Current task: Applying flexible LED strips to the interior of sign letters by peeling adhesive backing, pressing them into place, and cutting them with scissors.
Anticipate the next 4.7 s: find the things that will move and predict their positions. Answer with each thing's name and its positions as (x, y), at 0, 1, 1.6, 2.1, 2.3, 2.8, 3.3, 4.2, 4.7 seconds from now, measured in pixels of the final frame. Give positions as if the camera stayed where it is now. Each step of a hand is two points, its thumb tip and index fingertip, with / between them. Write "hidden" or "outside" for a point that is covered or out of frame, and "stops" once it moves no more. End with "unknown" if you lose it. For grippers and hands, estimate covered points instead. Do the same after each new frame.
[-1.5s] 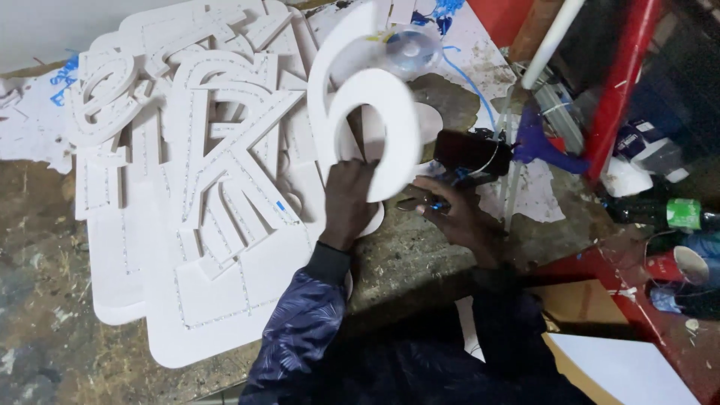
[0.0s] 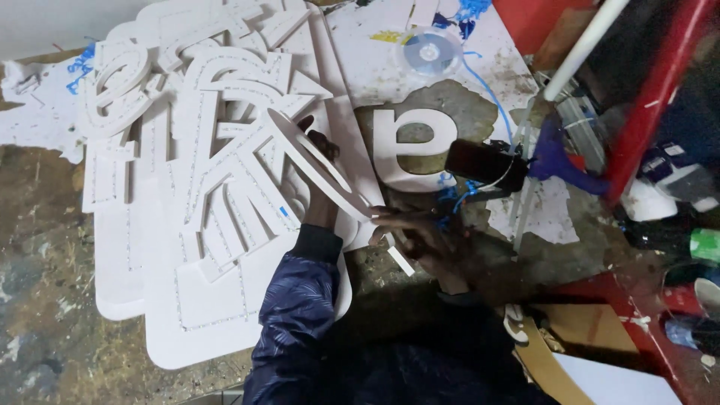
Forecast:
white foam letter g: (332, 180) (377, 140) (371, 164) (391, 158) (380, 151) stops
translucent LED strip reel: (429, 53) (429, 53) (429, 53) (429, 53) (429, 53) (429, 53) (436, 73) (424, 185) (361, 131)
white LED strip with blue backing: (493, 101) (493, 101) (493, 101) (493, 101) (493, 101) (493, 101) (513, 110) (508, 146) (486, 144)
left hand: (285, 151)/(309, 143) (318, 133)/(334, 124) (354, 143)/(317, 128) (375, 158)/(354, 130) (411, 155)/(416, 133) (434, 108)/(439, 75) (433, 91)/(425, 84) (380, 189)/(357, 136) (357, 149)/(326, 135)
right hand: (420, 228)/(394, 212) (402, 187)/(437, 166) (402, 192)/(408, 176) (397, 192)/(398, 181) (409, 171)/(405, 164) (430, 115)/(442, 92) (442, 118)/(444, 107) (446, 177)/(451, 165) (366, 198)/(355, 188)

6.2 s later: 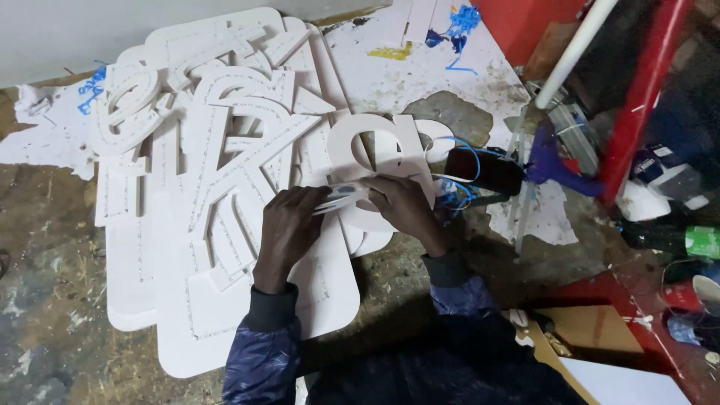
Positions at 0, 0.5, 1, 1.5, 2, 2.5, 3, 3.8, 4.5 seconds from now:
white foam letter g: (377, 163) (377, 163) (377, 163) (377, 163) (377, 163) (380, 171) (375, 176) (357, 171) (357, 171)
translucent LED strip reel: (341, 197) (332, 186) (346, 192) (379, 193) (472, 93) stops
white LED strip with blue backing: (461, 152) (442, 175) (429, 181) (460, 151) (483, 145) (489, 169) (491, 181) (451, 195) (484, 217)
left hand: (319, 211)/(329, 194) (313, 203)/(322, 188) (321, 212)/(330, 196) (360, 200)/(378, 193) (384, 156)/(384, 102) (390, 195)/(394, 173) (379, 199)/(389, 179) (417, 211)/(428, 199) (448, 201)/(461, 189)
right hand: (368, 191)/(355, 177) (484, 167)/(504, 130) (417, 179)/(408, 172) (401, 221)/(406, 173) (440, 171)/(480, 146) (476, 186)/(473, 176) (510, 203)/(510, 190) (456, 219)/(449, 203) (530, 204)/(531, 195)

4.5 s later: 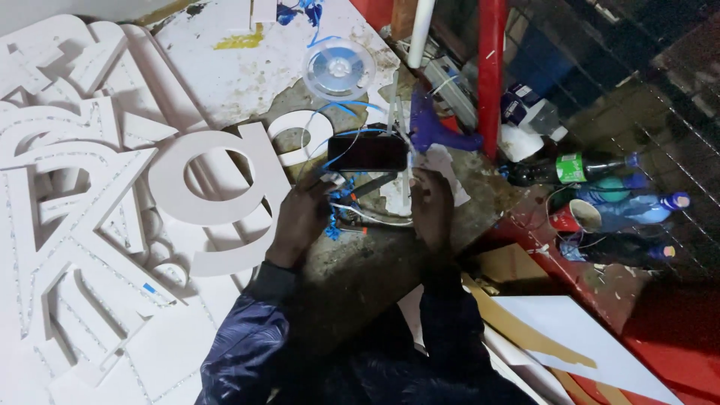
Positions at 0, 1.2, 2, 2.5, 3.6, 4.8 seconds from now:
white LED strip with blue backing: (371, 208) (310, 174) (313, 216) (353, 195) (222, 236) (266, 251)
left hand: (329, 203)/(340, 186) (294, 191)/(300, 179) (258, 222)/(287, 239) (204, 228)/(209, 231) (192, 271)/(187, 253) (257, 261)/(258, 258)
right hand: (414, 180)/(414, 171) (304, 204)/(305, 202) (324, 206)/(317, 218) (359, 185)/(362, 168) (224, 280)/(228, 289) (271, 257)/(284, 270)

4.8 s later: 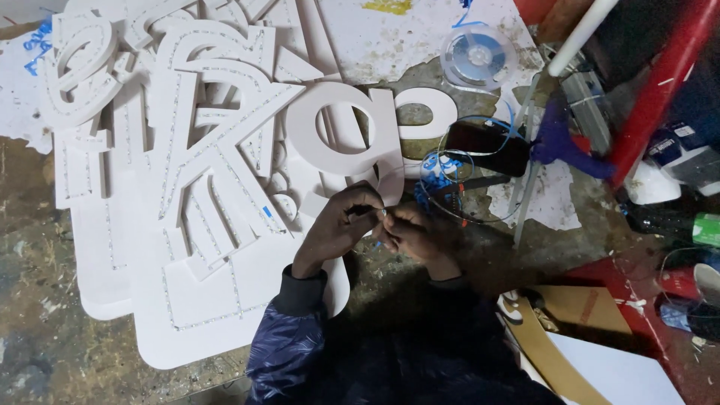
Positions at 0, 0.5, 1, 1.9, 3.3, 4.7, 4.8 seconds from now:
white LED strip with blue backing: (388, 210) (389, 208) (504, 186) (435, 199) (394, 210) (340, 203) (341, 200)
left hand: (385, 217)/(387, 214) (381, 206)/(388, 211) (246, 161)/(253, 166) (334, 208)/(319, 187) (305, 205)/(303, 176) (315, 207)/(323, 202) (317, 211)/(326, 204)
right hand: (381, 218)/(386, 234) (385, 209)/(392, 202) (612, 202)/(625, 204) (385, 201)/(376, 198) (324, 208)/(316, 183) (348, 210)/(348, 201) (348, 211)/(349, 200)

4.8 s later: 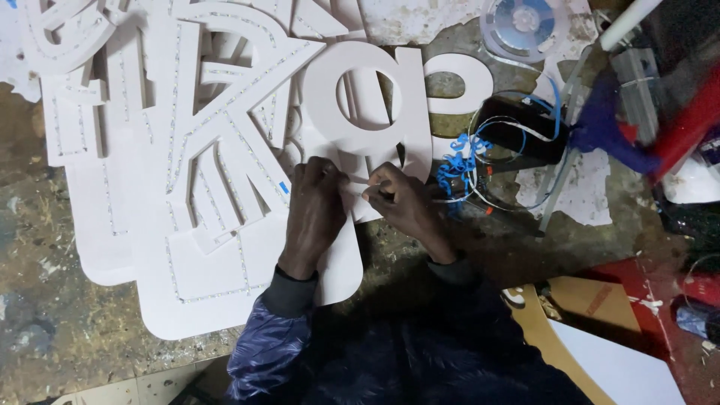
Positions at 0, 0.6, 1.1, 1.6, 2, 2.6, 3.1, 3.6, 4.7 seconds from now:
white foam letter g: (369, 118) (370, 124) (367, 125) (369, 120) (367, 122) (434, 125) (405, 137) stops
white LED strip with blue backing: (360, 181) (373, 191) (380, 191) (379, 188) (384, 189) (393, 199) (372, 205) (376, 205) (386, 205)
left hand: (333, 190)/(344, 184) (365, 227)/(362, 197) (368, 222)/(365, 191) (371, 220)/(370, 189) (380, 224)/(373, 195) (380, 226)/(392, 200) (357, 219)/(363, 192) (356, 217)/(366, 204) (361, 228)/(375, 209)
right hand: (367, 193)/(369, 181) (383, 196)/(381, 188) (395, 194)/(390, 193) (390, 189)/(388, 188) (387, 191)/(390, 190) (399, 210)/(396, 197) (389, 220)/(383, 213) (392, 210)/(385, 210) (394, 214)/(389, 205)

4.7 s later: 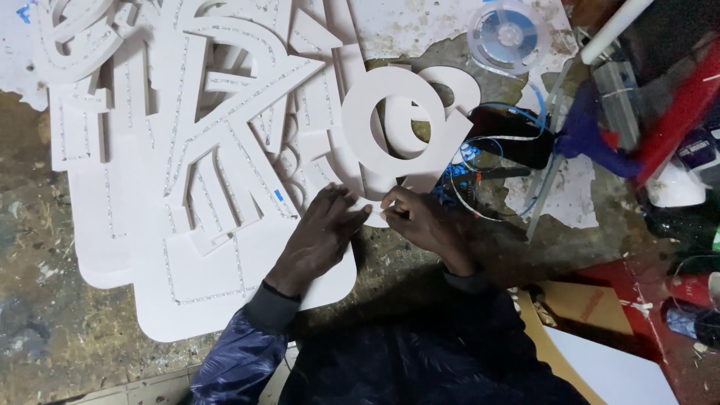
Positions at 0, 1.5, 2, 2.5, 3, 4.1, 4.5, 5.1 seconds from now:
white foam letter g: (399, 141) (382, 146) (382, 144) (381, 147) (369, 160) (333, 153) (335, 147) (333, 141)
white LED strip with blue backing: (379, 207) (366, 205) (371, 203) (379, 202) (372, 205) (355, 200) (356, 204) (367, 201)
left hand: (355, 229)/(369, 211) (356, 209)/(347, 198) (357, 205)/(355, 200) (372, 207)/(356, 204) (343, 214)/(334, 208) (345, 197)/(319, 193) (334, 201)/(305, 184) (338, 198)/(332, 181)
right hand: (387, 215)/(382, 207) (379, 207)/(380, 202) (384, 209)/(383, 207) (383, 201)/(379, 193) (394, 203)/(393, 198) (368, 197)/(384, 204) (384, 208)/(396, 219) (387, 204)/(382, 190)

